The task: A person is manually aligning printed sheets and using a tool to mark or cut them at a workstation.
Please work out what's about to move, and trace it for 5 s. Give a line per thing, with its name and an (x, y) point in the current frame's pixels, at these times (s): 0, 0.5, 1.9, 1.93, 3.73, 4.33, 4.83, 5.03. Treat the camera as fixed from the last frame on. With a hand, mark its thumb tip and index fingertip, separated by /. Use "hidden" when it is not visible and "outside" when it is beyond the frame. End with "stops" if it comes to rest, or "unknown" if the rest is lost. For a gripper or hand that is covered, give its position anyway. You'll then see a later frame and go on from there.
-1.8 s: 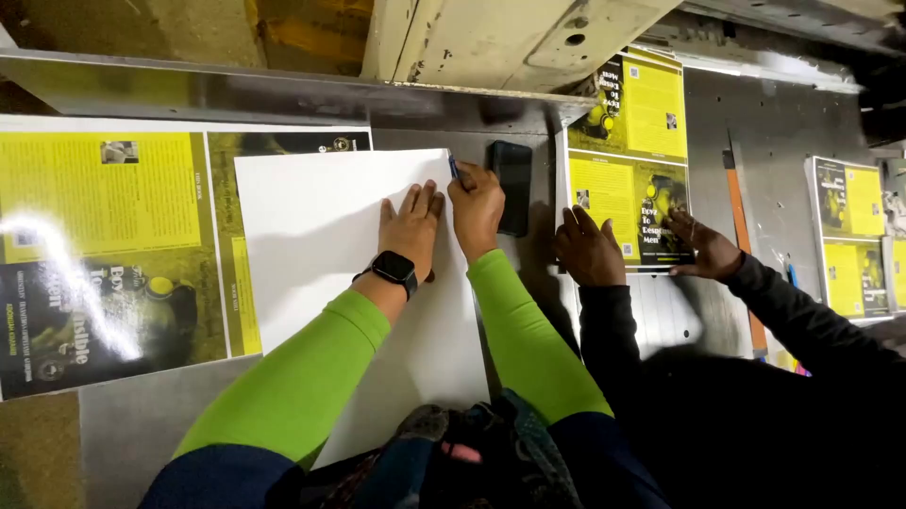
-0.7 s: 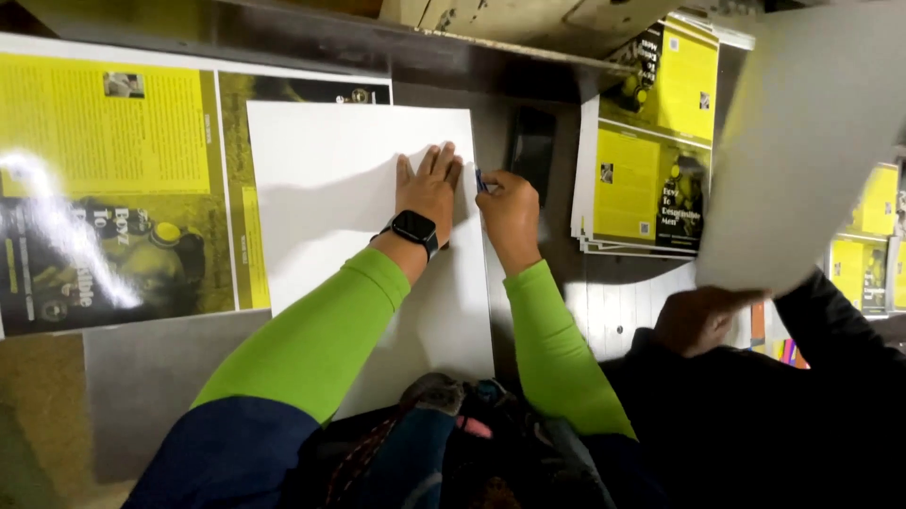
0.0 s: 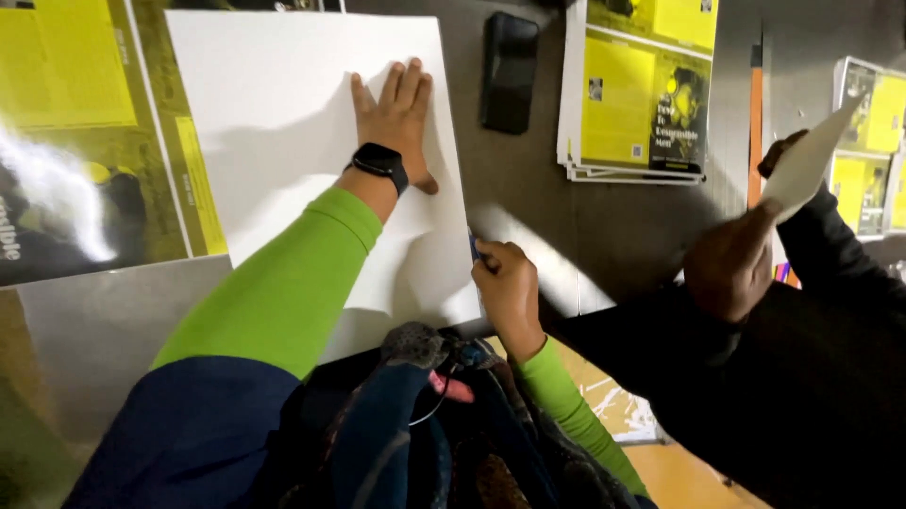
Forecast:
yellow and black printed cover sheet with white back: (328, 184) (312, 176) (347, 220) (344, 221) hidden (497, 343) (443, 244) (461, 236)
blue craft knife: (477, 252) (492, 320) (488, 344) (493, 349) (582, 384) (634, 289) (617, 287) (621, 281)
left hand: (436, 195)/(427, 77) (436, 193)/(432, 75) (398, 333)/(430, 318) (391, 332)/(426, 322) unknown
right hand: (484, 266)/(478, 242) (494, 329)/(487, 307) (489, 357)/(483, 342) (493, 363)/(485, 344) (570, 390)/(587, 366) (606, 306)/(627, 255) (597, 274)/(597, 272) (606, 264)/(608, 259)

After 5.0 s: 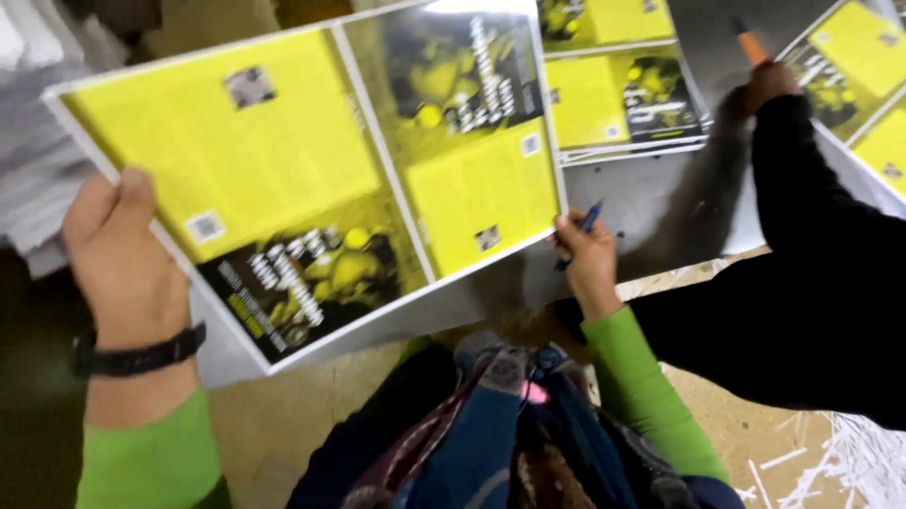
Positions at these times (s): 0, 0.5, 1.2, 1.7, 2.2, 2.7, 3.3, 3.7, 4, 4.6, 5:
yellow and black printed cover sheet with white back: (347, 177) (352, 166) (379, 165) (388, 182) (359, 167) (349, 179) (347, 212) (325, 264) (364, 244) (358, 236) (363, 234)
blue craft knife: (580, 233) (596, 228) (601, 222) (610, 225) (506, 249) (490, 241) (490, 239) (524, 147) (491, 223) (470, 201) (410, 129)
left hand: (146, 175)/(145, 177) (164, 151)/(178, 134) (189, 146)/(202, 126) (215, 195)/(202, 157) (233, 269)/(207, 252) (273, 329)/(250, 300) (277, 314)/(259, 288) (183, 251)/(193, 216) (262, 262)/(287, 264) (297, 260)/(317, 255) (389, 167)/(395, 124)
right hand: (558, 220)/(560, 215) (571, 213)/(577, 208) (573, 215)/(577, 206) (580, 214)/(583, 205) (482, 241)/(482, 222) (459, 242)/(460, 236) (465, 240)/(468, 240) (491, 143)/(484, 133) (464, 232)/(467, 220) (465, 208)/(468, 205) (410, 141)/(410, 123)

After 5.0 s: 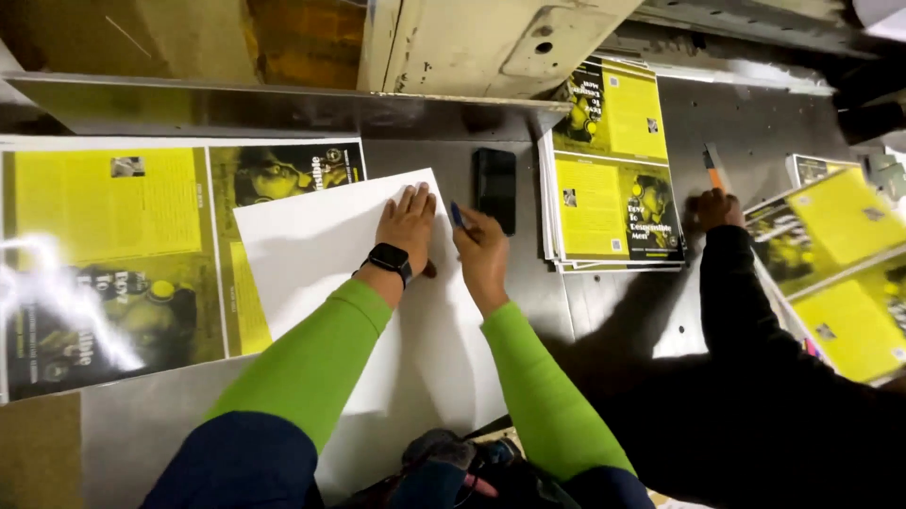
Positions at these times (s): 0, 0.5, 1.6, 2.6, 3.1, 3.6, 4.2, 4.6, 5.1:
yellow and black printed cover sheet with white back: (375, 318) (364, 312) (360, 313) (350, 298) (347, 300) (362, 308) (380, 319) (493, 460) outside
blue craft knife: (459, 218) (442, 190) (461, 247) (501, 359) (521, 408) (533, 439) (514, 419) (636, 480) outside
left hand: (417, 247)/(432, 201) (414, 247)/(426, 205) (412, 253)/(426, 193) (450, 286)/(431, 191) (451, 285)/(430, 208) unknown
right hand: (457, 232)/(459, 212) (442, 203)/(440, 182) (466, 259)/(460, 242) (507, 374)/(497, 350) (522, 418)/(513, 395) (533, 444)/(527, 418) (518, 435)/(517, 417) (596, 484)/(606, 477) outside

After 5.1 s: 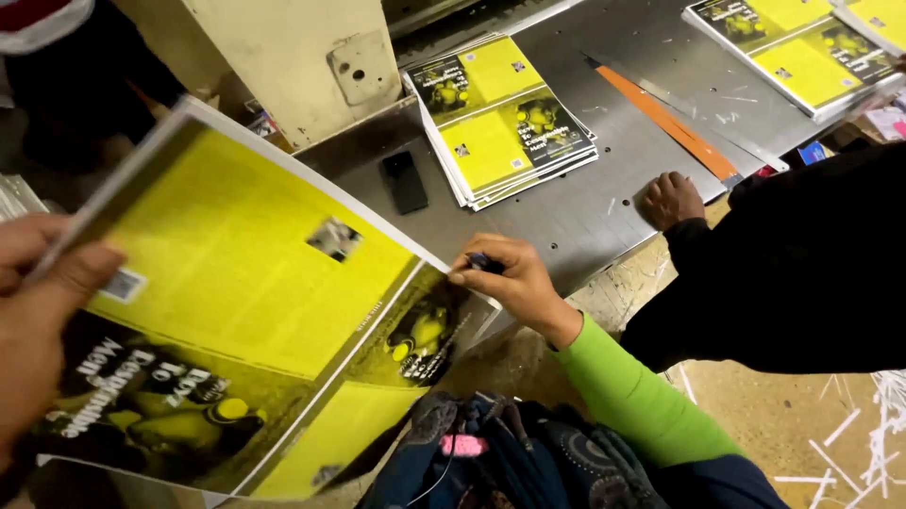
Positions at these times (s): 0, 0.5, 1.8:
yellow and black printed cover sheet with white back: (262, 332) (253, 305) (320, 232)
blue craft knife: (483, 263) (544, 322) (534, 283)
left hand: (112, 250)/(102, 246) (131, 225)/(126, 213) (267, 161)/(271, 149)
right hand: (454, 279)/(454, 275) (532, 337)/(534, 329) (520, 298)/(521, 267)

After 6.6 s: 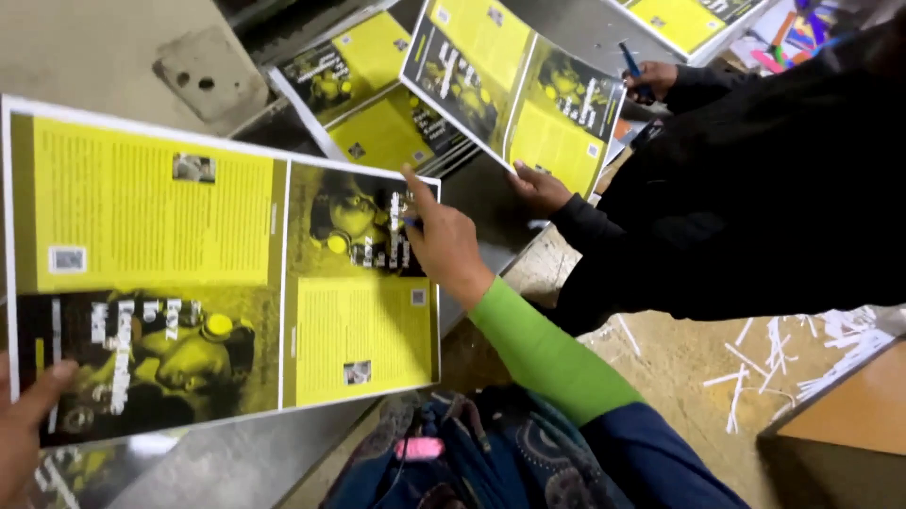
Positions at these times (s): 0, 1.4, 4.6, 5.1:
yellow and black printed cover sheet with white back: (241, 276) (233, 284) hidden (233, 302)
blue craft knife: (413, 222) (395, 190) hidden (567, 356)
left hand: (68, 353)/outside (73, 361)/(71, 336) unknown
right hand: (411, 226)/(410, 166) (387, 203)/(369, 166) (609, 402)/(599, 354) (563, 362)/(559, 344)

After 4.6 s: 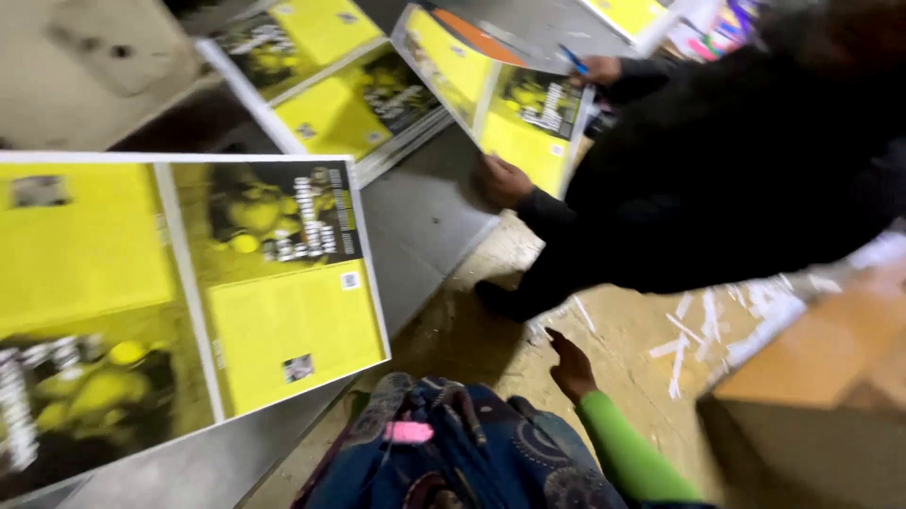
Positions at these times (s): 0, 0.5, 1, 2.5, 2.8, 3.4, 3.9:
yellow and black printed cover sheet with white back: hidden (151, 308) (163, 315) (232, 251) (240, 269) (235, 273) (212, 276)
blue craft knife: hidden (516, 334) (498, 304) (411, 235) (400, 253) (293, 334) (328, 291)
right hand: (555, 375)/(545, 330) (512, 341)/(508, 323) (480, 316)/(480, 287) (381, 247)/(384, 237) (385, 264)/(385, 231) (284, 321)/(243, 297) (334, 289)/(294, 253)

